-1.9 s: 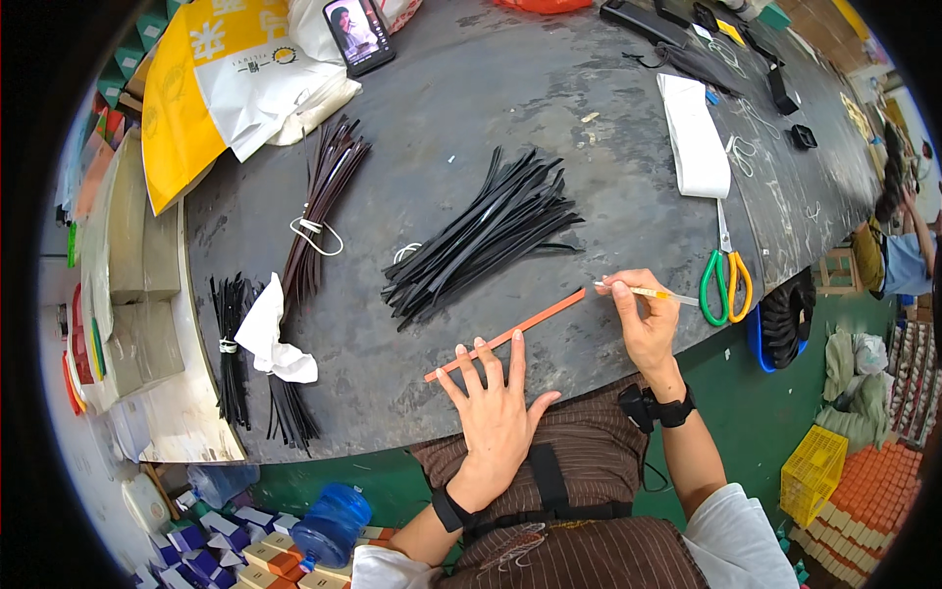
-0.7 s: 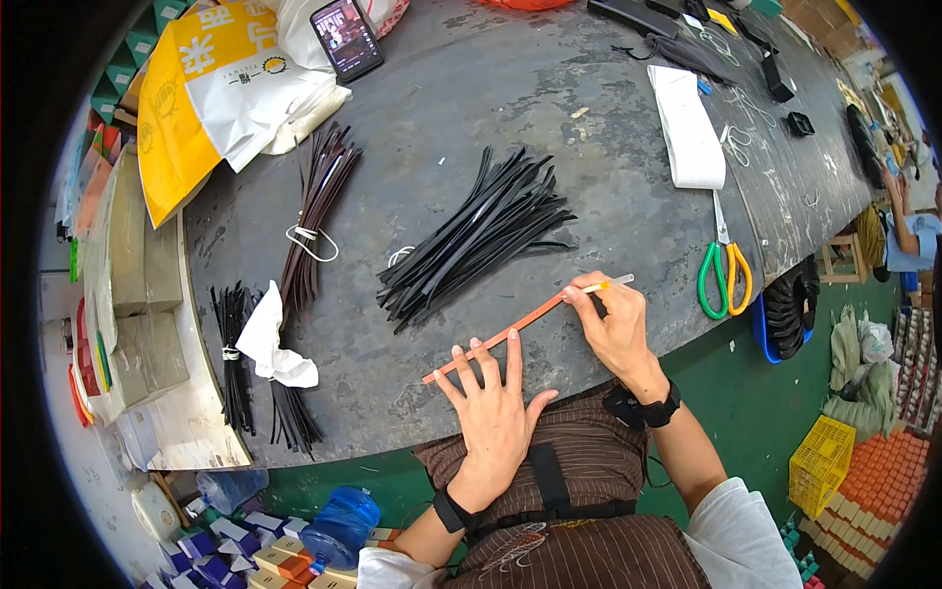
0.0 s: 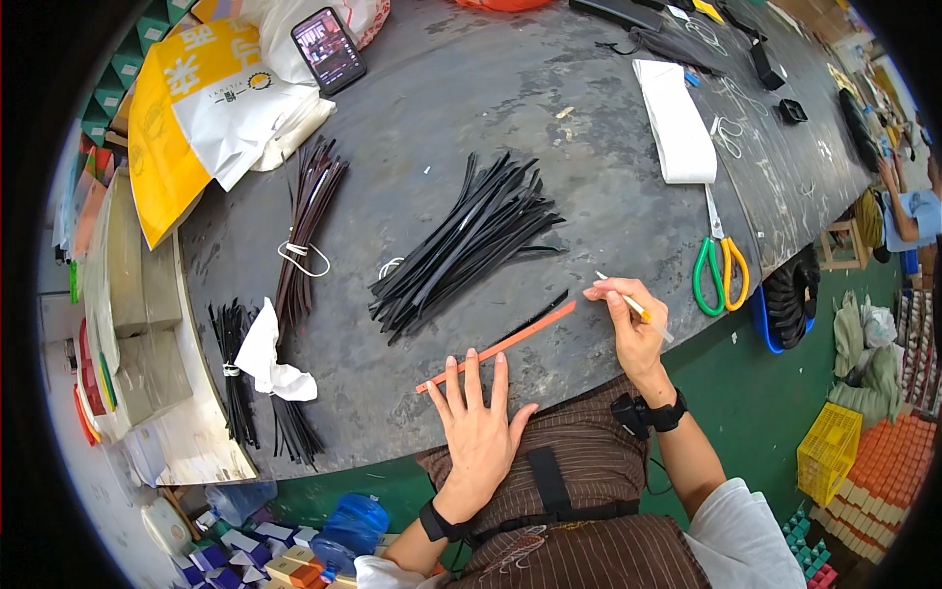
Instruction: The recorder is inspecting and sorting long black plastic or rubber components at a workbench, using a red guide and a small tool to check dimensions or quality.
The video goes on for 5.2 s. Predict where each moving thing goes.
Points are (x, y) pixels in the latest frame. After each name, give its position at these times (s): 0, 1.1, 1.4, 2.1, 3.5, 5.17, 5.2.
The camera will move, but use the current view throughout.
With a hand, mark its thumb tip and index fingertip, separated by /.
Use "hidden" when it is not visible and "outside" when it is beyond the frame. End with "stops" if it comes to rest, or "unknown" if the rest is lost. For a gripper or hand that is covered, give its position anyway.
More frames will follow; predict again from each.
red guide strip: (497, 348) (499, 357) (495, 354) (526, 311) (567, 301) (500, 365) (501, 365)
white and yellow marking pen: (634, 306) (583, 341) (580, 340) (614, 329) (688, 321) (601, 355) (604, 354)
thin black strip: (515, 330) (455, 321) (346, 355) (335, 373) stops
left hand: (529, 407)/(498, 357) (451, 327)/(443, 319) (344, 369)/(335, 364) (426, 265)/(419, 253) (467, 375)/(458, 366) (520, 411)/(510, 364) (521, 411)/(513, 363)
right hand: (607, 289)/(595, 283) (561, 336)/(564, 335) (561, 334)/(564, 332) (592, 322)/(599, 317) (653, 315)/(666, 306) (574, 349)/(574, 344) (575, 347)/(576, 342)

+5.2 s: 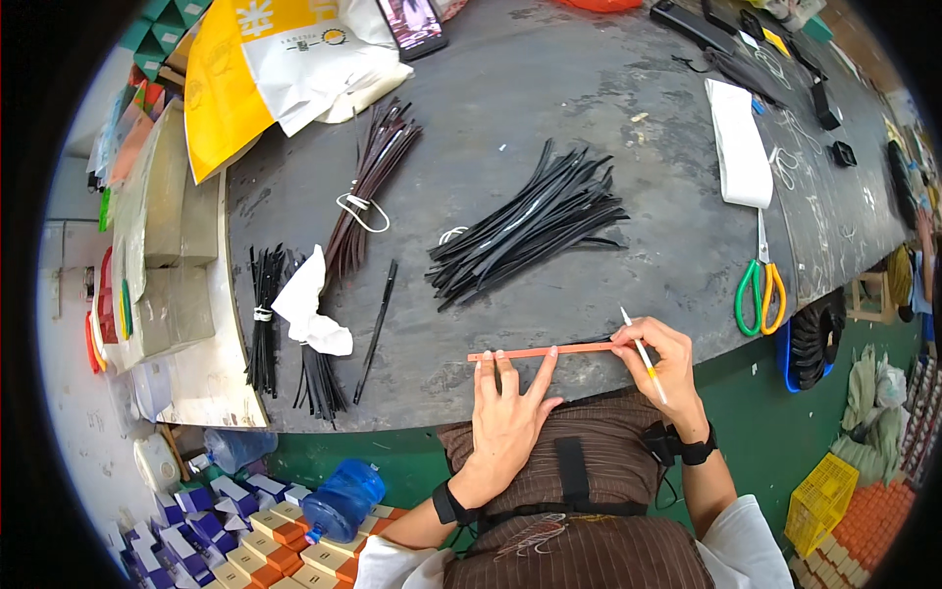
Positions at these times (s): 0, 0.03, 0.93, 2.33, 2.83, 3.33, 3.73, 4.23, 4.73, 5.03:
red guide strip: (545, 350) (546, 351) (554, 348) (560, 346) (560, 345) (561, 343) (590, 340) (591, 340) (557, 344) (556, 346)
white and yellow marking pen: (645, 356) (647, 356) (655, 348) (665, 344) (668, 344) (573, 336) (504, 333) (500, 339) (542, 312) (642, 313)
right hand: (619, 346)/(621, 341) (621, 345)/(623, 339) (630, 336)/(634, 331) (643, 333)/(646, 327) (645, 332)/(646, 326) (529, 348)/(518, 342) (479, 350)/(488, 345) (478, 354)/(490, 350) (507, 325)/(513, 322) (602, 311)/(597, 317)

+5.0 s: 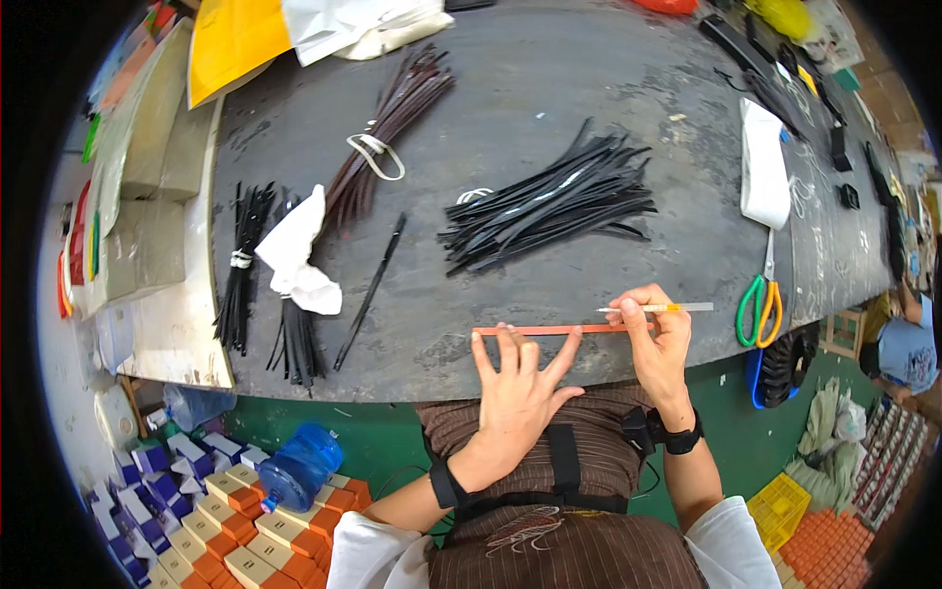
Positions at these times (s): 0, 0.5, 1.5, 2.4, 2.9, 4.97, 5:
white and yellow marking pen: (658, 308) (655, 339) (677, 351) (667, 351) (661, 346) (686, 346) (686, 347)
left hand: (577, 392)/(584, 330) (571, 390)/(575, 329) (569, 390)/(574, 329) (566, 388)/(575, 329) (577, 391)/(574, 331) (600, 389)/(618, 329) (600, 389)/(618, 328)
right hand: (619, 300)/(611, 305) (622, 329)/(627, 329) (646, 331)/(645, 334) (647, 333)/(651, 326) (640, 328)/(643, 323) (654, 327)/(651, 325) (657, 325)/(654, 322)

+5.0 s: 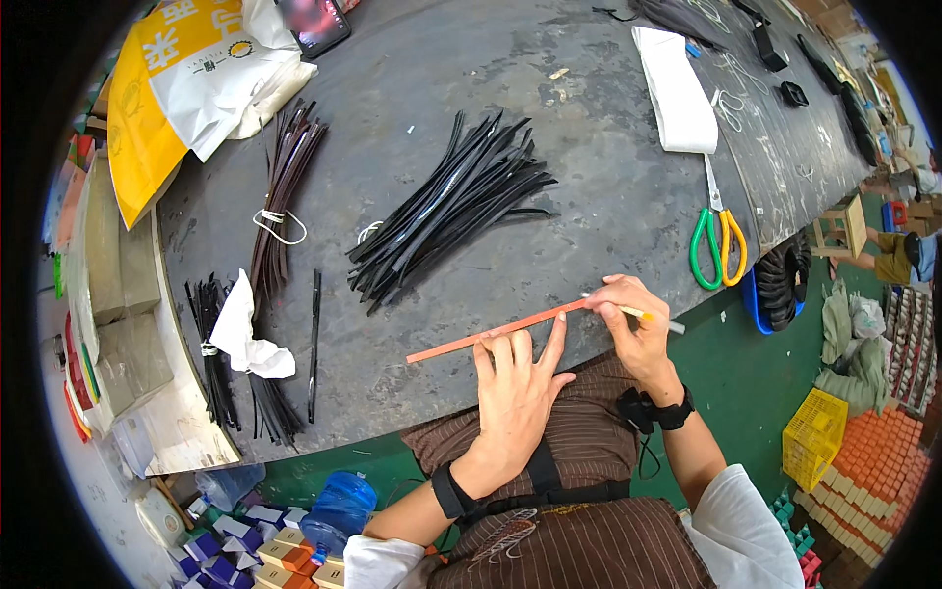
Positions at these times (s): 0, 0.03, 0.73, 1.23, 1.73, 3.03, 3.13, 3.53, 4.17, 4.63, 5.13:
white and yellow marking pen: (634, 312) (635, 314) (627, 317) (611, 321) (631, 320) (591, 357) (583, 367) (645, 318) (605, 313) (601, 316) (623, 316)
left hand: (563, 377)/(558, 314) (563, 377)/(558, 314) (560, 378)/(558, 315) (559, 379)/(557, 317) (560, 379)/(559, 316) (551, 382)/(541, 316) (553, 385)/(538, 318) (553, 382)/(553, 315) stops
right hand: (592, 303)/(590, 301) (595, 300)/(592, 298) (581, 312)/(581, 301) (574, 314)/(580, 312) (585, 307)/(589, 304) (571, 351)/(570, 339) (565, 361)/(563, 347) (621, 297)/(620, 281) (572, 311)/(580, 308) stops

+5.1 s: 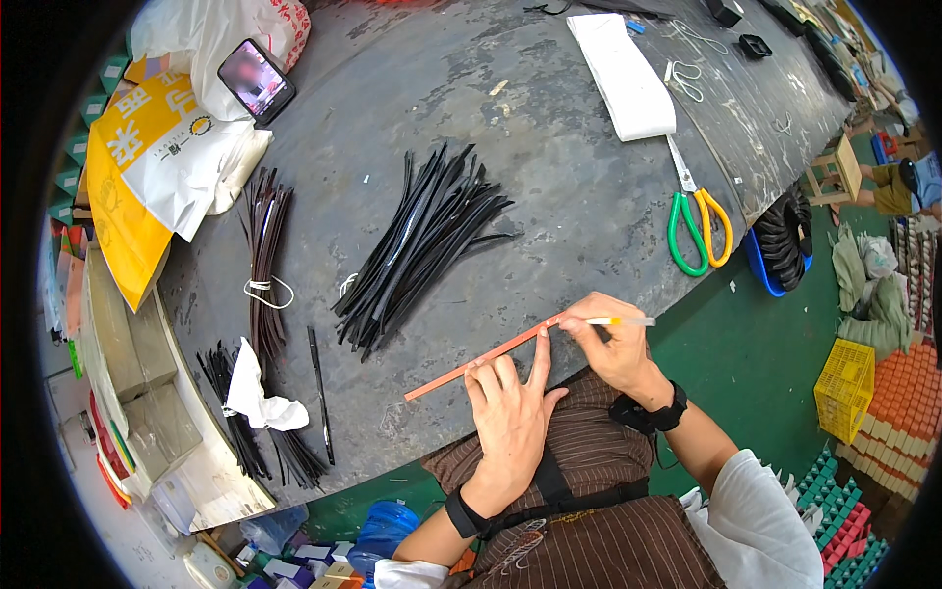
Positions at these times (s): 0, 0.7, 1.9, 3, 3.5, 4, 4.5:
red guide strip: (486, 356) (489, 356) (476, 404) (467, 452) (489, 473) (463, 498) (498, 481)
white and yellow marking pen: (606, 321) (595, 330) (620, 442) (611, 371) (575, 373) (568, 369) (585, 357)
crumpled white tissue: (256, 396) (256, 396) (256, 396) (261, 381) (507, 385) (490, 381) (513, 371)
left hand: (557, 392)/(541, 330) (562, 395)/(519, 335) (502, 405)/(509, 396) (266, 397)/(244, 395) (477, 418)/(482, 384) (514, 394)/(517, 366) (523, 397)/(532, 366)
right hand: (560, 324)/(563, 321) (563, 328)/(564, 318) (576, 441)/(578, 450) (559, 388)/(570, 378) (521, 381)/(521, 367) (519, 383)/(518, 373) (535, 364)/(537, 354)

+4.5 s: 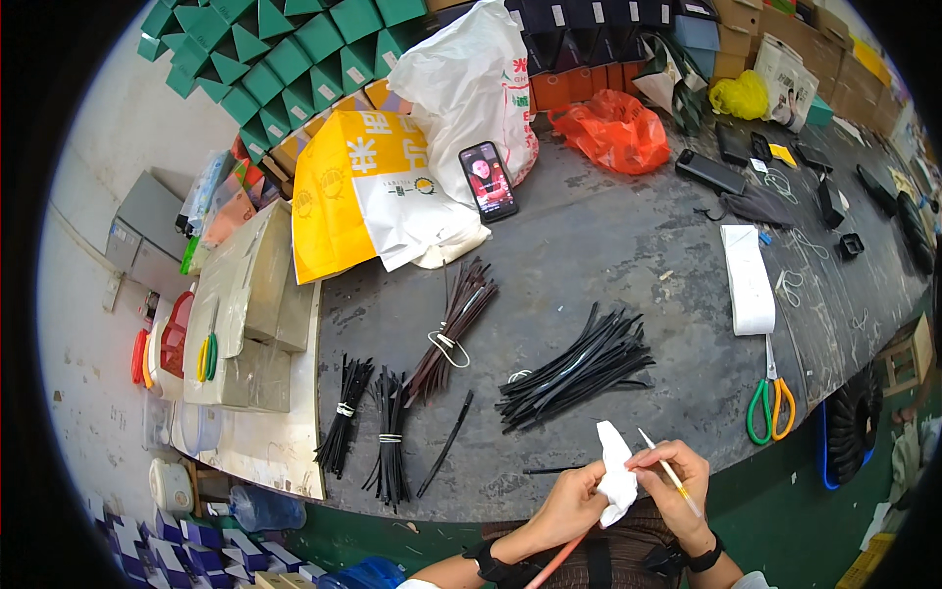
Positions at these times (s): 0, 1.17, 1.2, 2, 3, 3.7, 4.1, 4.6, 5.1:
red guide strip: (568, 549) (595, 527) (598, 526) (589, 516) (603, 397) (587, 415) stops
white and yellow marking pen: (670, 473) (670, 463) (671, 462) (777, 408) (722, 429) (732, 427) (769, 419) (735, 441) (713, 436)
thin black strip: (567, 468) (567, 468) (567, 468) (567, 468) (567, 468) (567, 468) (567, 468) (599, 461) (589, 479)
crumpled white tissue: (615, 474) (621, 464) (621, 464) (735, 380) (684, 394) (683, 453) (668, 449) (682, 402) (682, 402)
left hand: (608, 499)/(624, 480) (617, 482)/(627, 475) (618, 486)/(627, 480) (595, 517)/(592, 516) (603, 429)/(611, 399) (683, 447)/(680, 442) (669, 439)/(664, 441) (603, 477)/(603, 454) (590, 487)/(588, 479)
right hand: (635, 471)/(640, 463) (632, 462)/(653, 449) (635, 458)/(656, 448) (749, 378)/(764, 385) (710, 408)/(700, 396) (709, 431)/(700, 436) (764, 415)/(754, 422) (722, 425)/(712, 425) (699, 421)/(690, 417)

